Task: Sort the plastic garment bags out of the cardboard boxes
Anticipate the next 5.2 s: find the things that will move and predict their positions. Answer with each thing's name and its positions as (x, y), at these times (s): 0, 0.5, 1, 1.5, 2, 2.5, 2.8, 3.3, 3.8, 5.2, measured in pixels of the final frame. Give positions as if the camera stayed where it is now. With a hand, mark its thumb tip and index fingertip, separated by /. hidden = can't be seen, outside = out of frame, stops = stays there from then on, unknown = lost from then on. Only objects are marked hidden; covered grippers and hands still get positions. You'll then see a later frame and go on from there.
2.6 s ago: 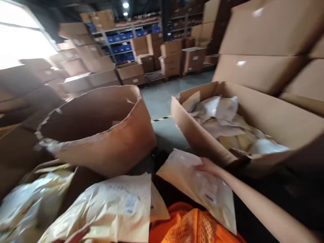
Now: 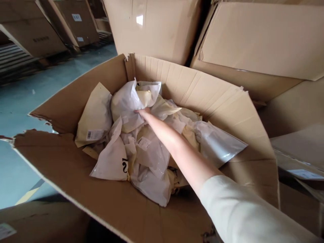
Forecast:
right hand: (135, 111)/(142, 112) (213, 135)/(209, 132) unknown

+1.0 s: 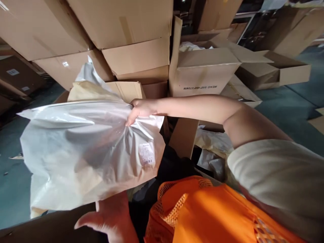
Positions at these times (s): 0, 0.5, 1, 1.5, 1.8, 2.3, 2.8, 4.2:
glossy white garment bag with label: (91, 155) (119, 172) (142, 164) (227, 140) (277, 166) stops
crumpled cream and white garment bag: (90, 92) (106, 115) (148, 125) (321, 21) (295, 52) (238, 129) (174, 138) (173, 141)
white garment bag with cream edge: (91, 72) (104, 95) (150, 92) hidden hidden (199, 57) (257, 18) hidden
left hand: (73, 218)/(99, 173) (106, 193)/(110, 175) (124, 180)/(129, 169) (202, 148)/(198, 145) (216, 145)/(218, 135) (218, 160)/(202, 136) (184, 152)/(175, 141) (182, 149)/(171, 141)
right hand: (127, 125)/(127, 122) (139, 144)/(138, 136) (168, 136)/(168, 132) outside outside (278, 89)/(257, 79) outside unknown

